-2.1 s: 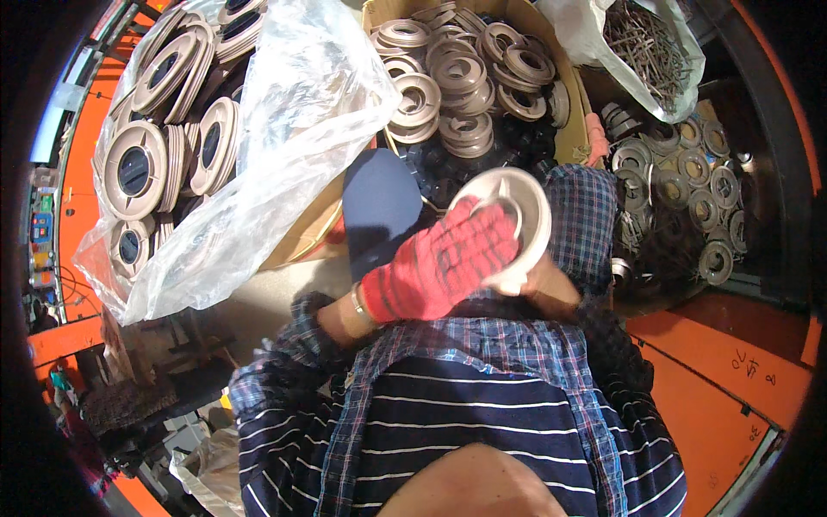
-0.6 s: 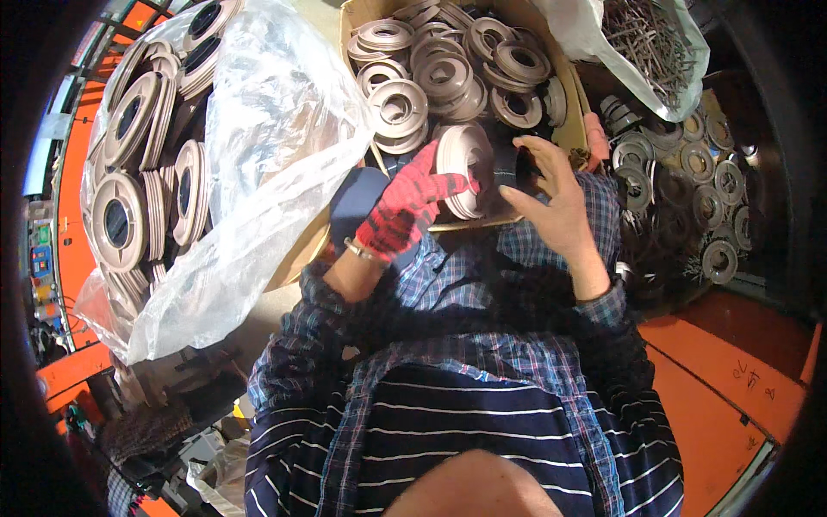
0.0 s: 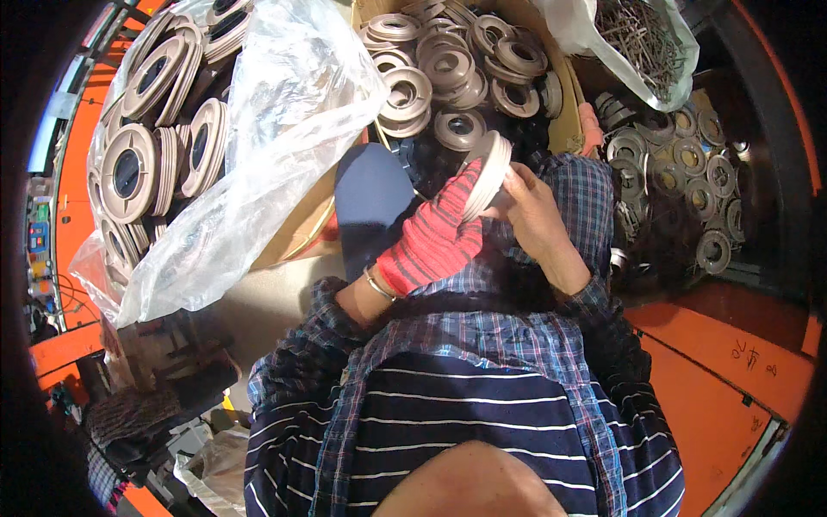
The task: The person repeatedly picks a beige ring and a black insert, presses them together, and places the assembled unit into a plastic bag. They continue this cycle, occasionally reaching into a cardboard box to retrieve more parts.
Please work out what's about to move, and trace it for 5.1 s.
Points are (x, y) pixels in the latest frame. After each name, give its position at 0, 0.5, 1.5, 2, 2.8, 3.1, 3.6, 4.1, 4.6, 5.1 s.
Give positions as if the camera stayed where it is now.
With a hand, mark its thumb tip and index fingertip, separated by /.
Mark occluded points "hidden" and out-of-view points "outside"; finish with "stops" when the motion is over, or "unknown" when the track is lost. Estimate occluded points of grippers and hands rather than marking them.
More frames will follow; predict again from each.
beige plastic ring: (485, 176) (496, 180) (443, 202) (450, 215) hidden hidden hidden hidden hidden hidden
black plastic insert: (501, 194) (492, 200) (471, 212) (453, 203) hidden hidden hidden hidden hidden hidden
beige plastic ring: (460, 128) (460, 128) (460, 128) (460, 128) (460, 128) (460, 126) (443, 166) (461, 174) (472, 187) (500, 200)
black plastic insert: hidden hidden hidden hidden hidden hidden (479, 167) (491, 189) (487, 205) (498, 207)
left hand: (480, 219)/(477, 164) (479, 239)/(490, 179) (449, 245)/(434, 192) (394, 258)/(428, 214) (481, 161)/(488, 134) (471, 152)/(476, 137) (470, 164)/(467, 129) (467, 213)/(465, 179) (479, 223)/(469, 183) (497, 254)/(507, 212)
right hand: (504, 166)/(491, 165) (527, 170)/(490, 174) (458, 223)/(480, 177) (465, 195)/(416, 207) (490, 159)/(493, 154) (488, 128)/(497, 132) (473, 201)/(491, 139) (477, 215)/(486, 159) (488, 178)/(474, 200) (522, 185)/(489, 179)

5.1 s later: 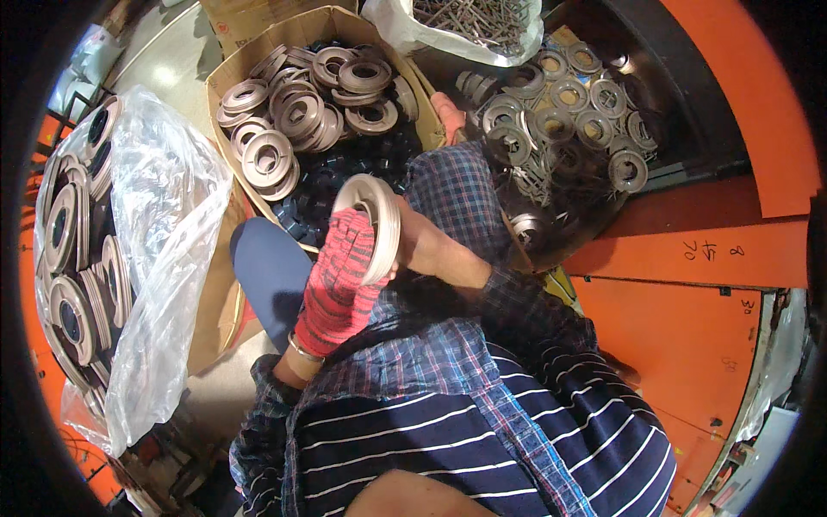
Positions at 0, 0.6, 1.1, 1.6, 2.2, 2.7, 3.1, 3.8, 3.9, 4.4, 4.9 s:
beige plastic ring: (368, 226) (388, 232) (49, 214) (54, 216) (54, 216) (54, 216) (54, 216) (54, 216) (54, 216) hidden hidden
black plastic insert: (364, 235) (363, 236) (144, 219) (51, 215) (51, 215) (51, 215) (51, 215) (51, 215) (51, 215) hidden hidden
large clear plastic bag of assembled rings: (129, 265) (129, 265) (129, 265) (129, 265) (129, 265) (129, 265) (107, 271) (90, 270) (103, 274) (68, 280) (154, 257)
left hand: (385, 276)/(374, 236) (384, 290)/(394, 247) unknown
right hand: (376, 206)/(350, 212) (399, 268)/(365, 257) (386, 226)/(397, 220) (445, 215)/(438, 192) (462, 233)/(450, 223) (312, 130)/(321, 162) (169, 86)/(182, 88) unknown

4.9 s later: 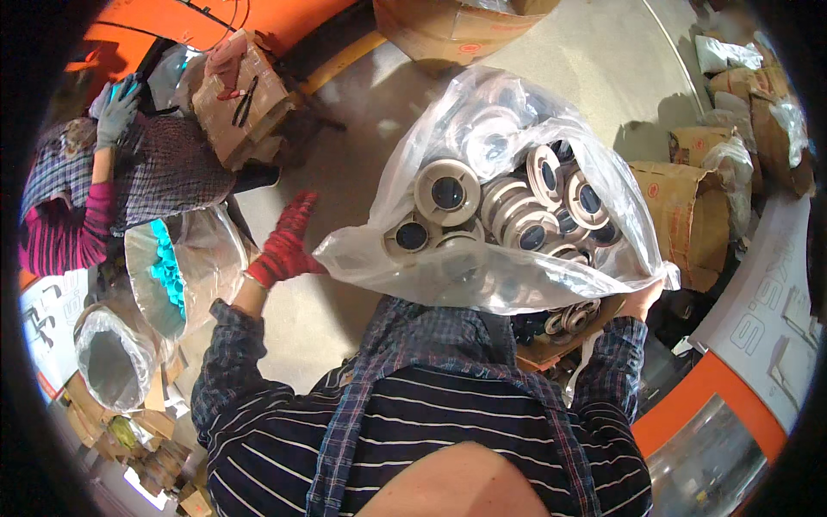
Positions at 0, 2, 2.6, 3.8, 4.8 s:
large clear plastic bag of assembled rings: (498, 200) (512, 222) (549, 211) (507, 183) (522, 192)
left hand: (331, 251)/(321, 191) (351, 192)/(367, 193) (425, 192)/(429, 194) (300, 176)/(318, 191) (469, 197)/(469, 181)
right hand: (660, 266)/(649, 254) (629, 293)/(616, 302) (686, 279)/(676, 288) (486, 166)/(486, 146) (452, 256)/(483, 186)

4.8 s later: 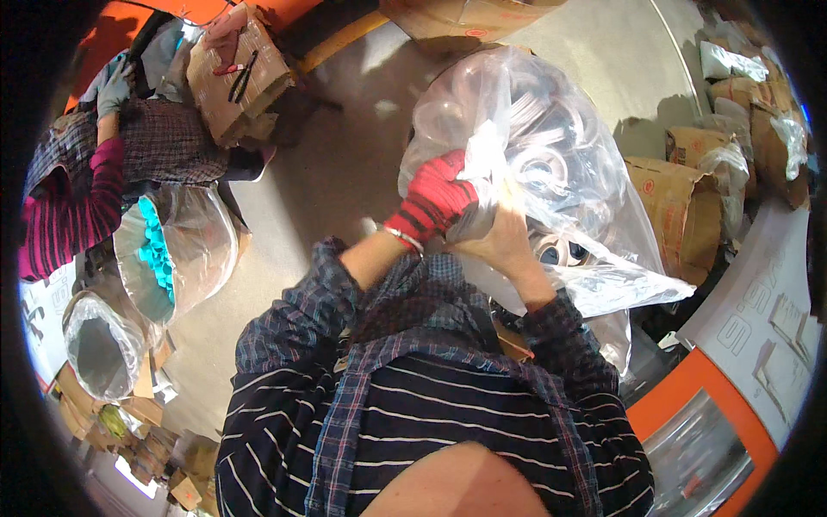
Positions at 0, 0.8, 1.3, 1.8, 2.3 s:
large clear plastic bag of assembled rings: (530, 181) (516, 172) (515, 180) (506, 193) (511, 190)
left hand: (480, 183)/(480, 167) (450, 185)/(460, 144) (463, 172)/(469, 156) (421, 203)/(429, 189) (345, 396)/(343, 395)
right hand: (457, 241)/(493, 173) (440, 207)/(436, 197) (485, 235)/(524, 195) (454, 170)/(442, 149) (460, 112)/(462, 130)

